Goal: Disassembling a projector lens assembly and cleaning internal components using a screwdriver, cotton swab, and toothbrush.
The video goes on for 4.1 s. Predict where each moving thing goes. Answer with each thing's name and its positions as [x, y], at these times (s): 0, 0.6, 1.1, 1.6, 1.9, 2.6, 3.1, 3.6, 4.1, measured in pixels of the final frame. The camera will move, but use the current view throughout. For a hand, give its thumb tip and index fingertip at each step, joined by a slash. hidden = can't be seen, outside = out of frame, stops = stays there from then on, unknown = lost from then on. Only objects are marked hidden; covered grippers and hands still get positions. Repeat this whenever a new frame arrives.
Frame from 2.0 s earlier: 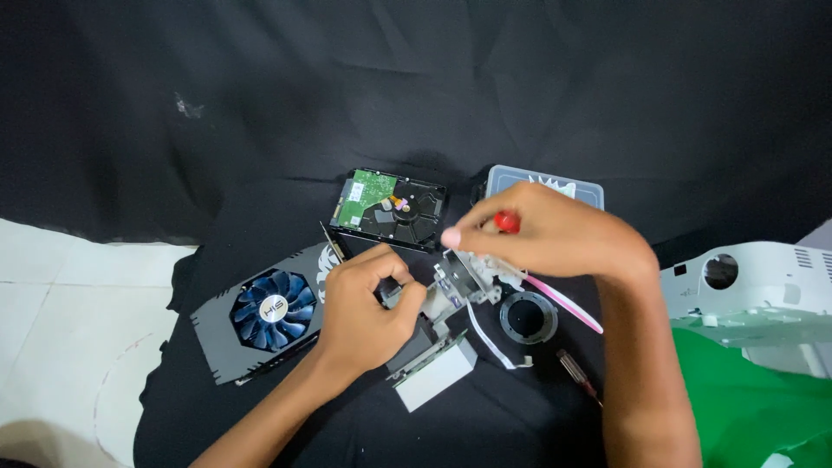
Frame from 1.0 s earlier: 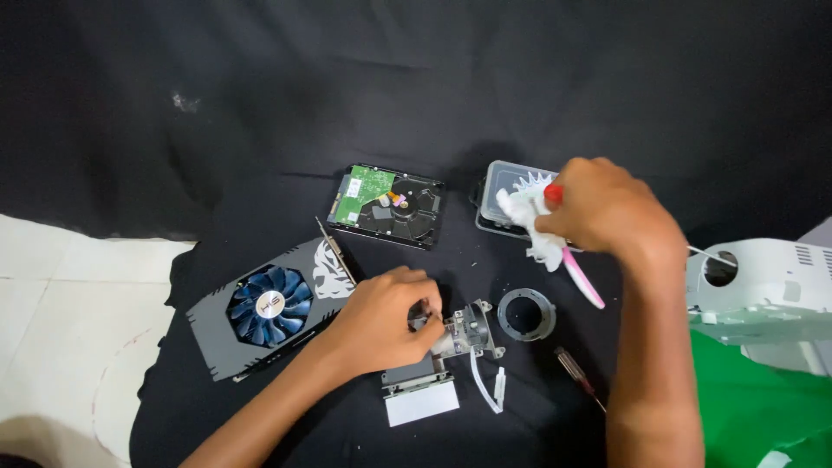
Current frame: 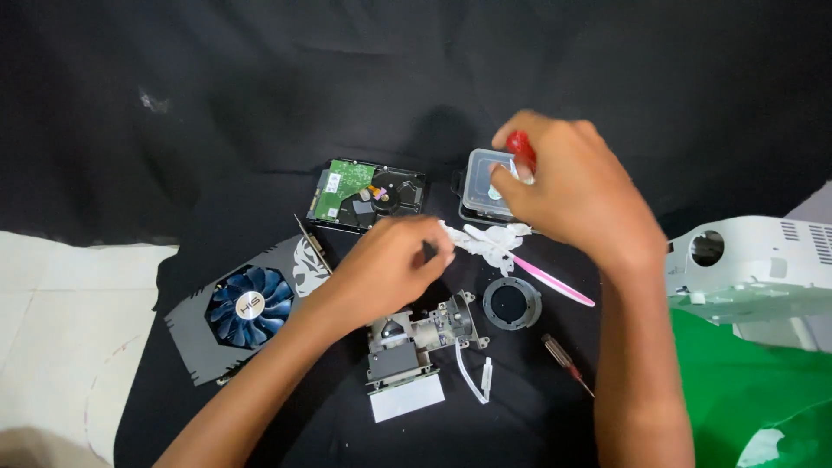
long screwdriver with red handle: [523, 148] [601, 134] [602, 141] [601, 144] [610, 130] [647, 372] [596, 361] [599, 367] [609, 365]
left hand: [440, 265]/[442, 267] [453, 338]/[456, 350] [462, 342]/[458, 336] [461, 341]/[458, 345] [461, 341]/[456, 343] [459, 349]/[457, 349] [455, 342]/[455, 344] [454, 344]/[448, 348] [454, 343]/[456, 335]
right hand: [507, 177]/[508, 151] [559, 138]/[543, 132] [553, 141]/[541, 137] [546, 140]/[542, 143] [556, 124]/[540, 130] [703, 354]/[663, 351] [629, 338]/[608, 356] [639, 340]/[619, 353] [651, 345]/[627, 355]

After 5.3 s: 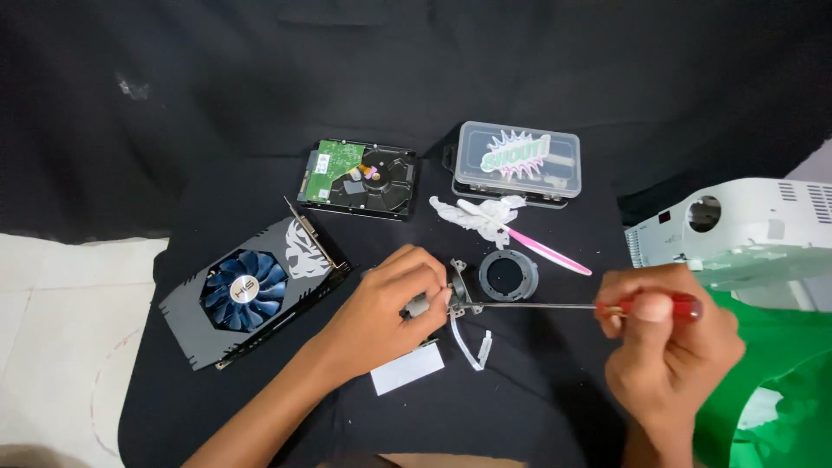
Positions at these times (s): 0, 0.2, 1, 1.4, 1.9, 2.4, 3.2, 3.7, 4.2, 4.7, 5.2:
long screwdriver with red handle: [595, 307] [607, 309] [614, 314] [606, 316] [590, 326] [596, 321] [587, 324] [582, 328] [572, 313] [510, 265] [526, 270]
left hand: [445, 302]/[427, 308] [449, 307]/[446, 291] [449, 311]/[453, 280] [448, 312]/[454, 284] [448, 311]/[452, 285] [445, 316]/[454, 279] [441, 322]/[451, 295] [448, 319]/[458, 298] [456, 314]/[466, 315] [450, 309]/[456, 307] [453, 305]/[457, 306]
right hand: [646, 281]/[609, 301] [680, 285]/[632, 300] [692, 293]/[642, 303] [681, 298]/[639, 303] [624, 309]/[611, 314] [640, 297]/[620, 310] [629, 300]/[611, 311] [613, 310]/[605, 316] [564, 297]/[576, 300] [486, 266]/[496, 266] [527, 274]/[517, 233]

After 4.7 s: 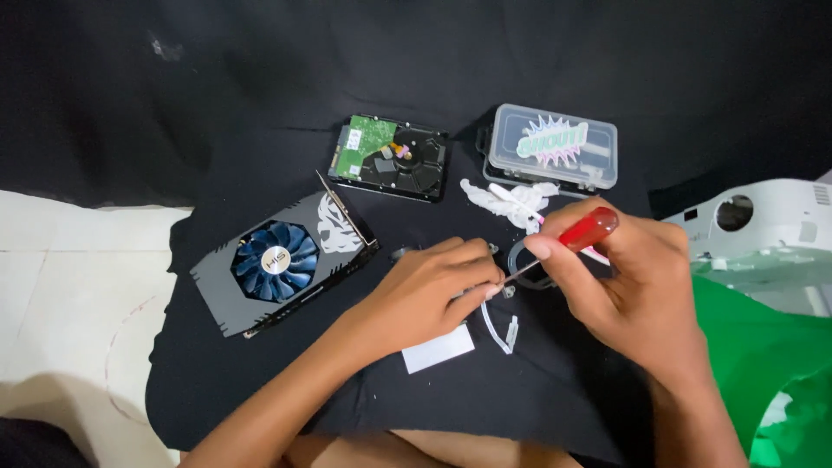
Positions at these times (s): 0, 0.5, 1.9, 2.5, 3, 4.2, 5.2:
long screwdriver with red handle: [559, 246] [574, 252] [513, 241] [523, 232] [525, 236] [544, 253] [547, 253]
left hand: [487, 289]/[493, 288] [490, 285]/[493, 287] [484, 289]/[476, 281] [487, 286]/[490, 288] [485, 290]/[496, 286] [497, 298]/[491, 288] [491, 295]/[486, 285]
right hand: [534, 246]/[546, 247] [576, 256]/[567, 214] [505, 258]/[506, 260] [513, 266]/[505, 251] [522, 267]/[504, 248] [523, 282]/[532, 260] [525, 281]/[535, 262]

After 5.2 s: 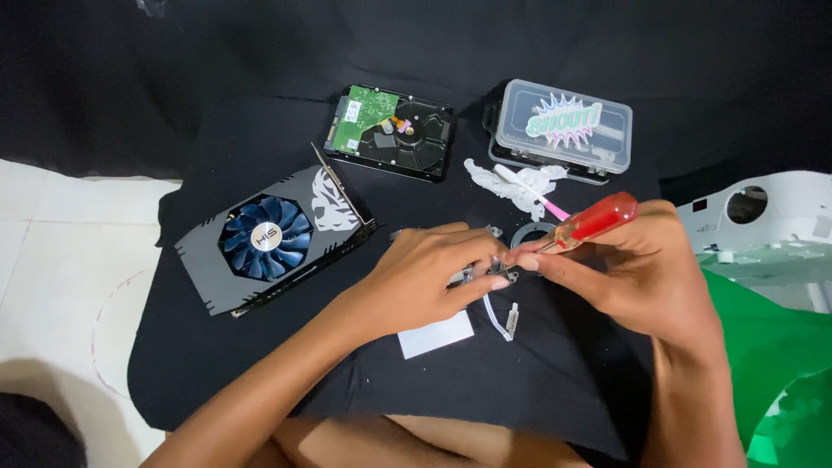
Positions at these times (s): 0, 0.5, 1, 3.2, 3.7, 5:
metal projector lens assembly with heatsink: [438, 279] [441, 279] [441, 279] [479, 314] [452, 285] [452, 273]
long screwdriver with red handle: [559, 241] [571, 243] [557, 251] [665, 259] [622, 373] [575, 386]
left hand: [496, 282]/[492, 272] [496, 273]/[498, 270] [495, 278]/[496, 275] outside [479, 249]/[481, 220] [471, 247]/[441, 263]
right hand: [534, 269]/[546, 250] [543, 269]/[530, 251] [556, 300]/[553, 188] [680, 238]/[711, 231] [632, 390]/[631, 383] [609, 405]/[567, 390]

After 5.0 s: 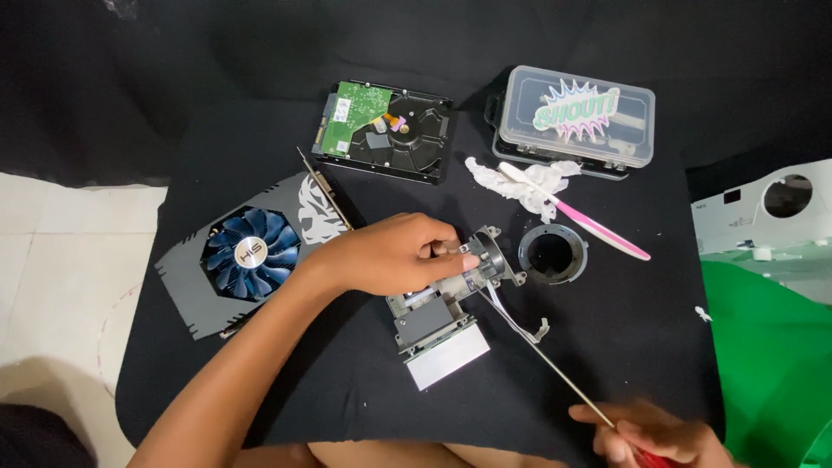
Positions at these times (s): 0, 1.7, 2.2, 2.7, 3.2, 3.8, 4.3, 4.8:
metal projector lens assembly with heatsink: [445, 299] [445, 298] [454, 296] [414, 273] [423, 282] [412, 281] [410, 282] [414, 292]
long screwdriver with red handle: [591, 407] [582, 414] [785, 345] [697, 345] [619, 343] [648, 355] [638, 359] [614, 398]
left hand: [468, 265]/[436, 282] [467, 259]/[442, 270] [516, 286]/[495, 214] [402, 192]/[471, 146] [418, 218]/[455, 204] [410, 209]/[496, 203] [407, 206]/[495, 205] [438, 270]/[508, 195]
right hand: [629, 429]/[582, 411] [586, 438]/[605, 453] [825, 429]/[822, 427] [707, 376]/[741, 376] [651, 366]/[668, 345] [690, 362]/[707, 393] [693, 390]/[677, 388] [677, 437]/[683, 453]

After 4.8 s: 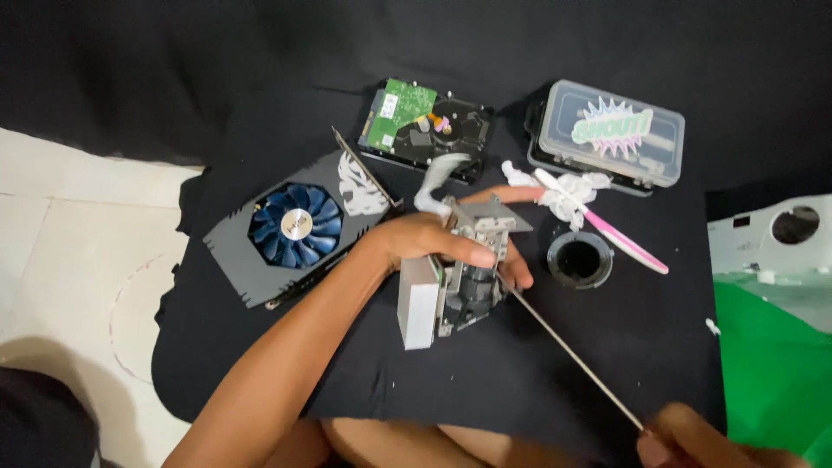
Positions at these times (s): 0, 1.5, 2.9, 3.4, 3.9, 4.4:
long screwdriver with red handle: [611, 395] [558, 346] stops
pink and white toothbrush: [602, 225] [598, 223] [534, 323] [549, 320] [551, 293] [552, 291]
left hand: [480, 259]/[542, 199] [478, 212]/[498, 216] stops
right hand: [664, 435]/[668, 450] [614, 240]/[611, 220] [547, 338]/[530, 314] [560, 340]/[539, 311] [562, 312]/[544, 293] [569, 314]/[546, 290]

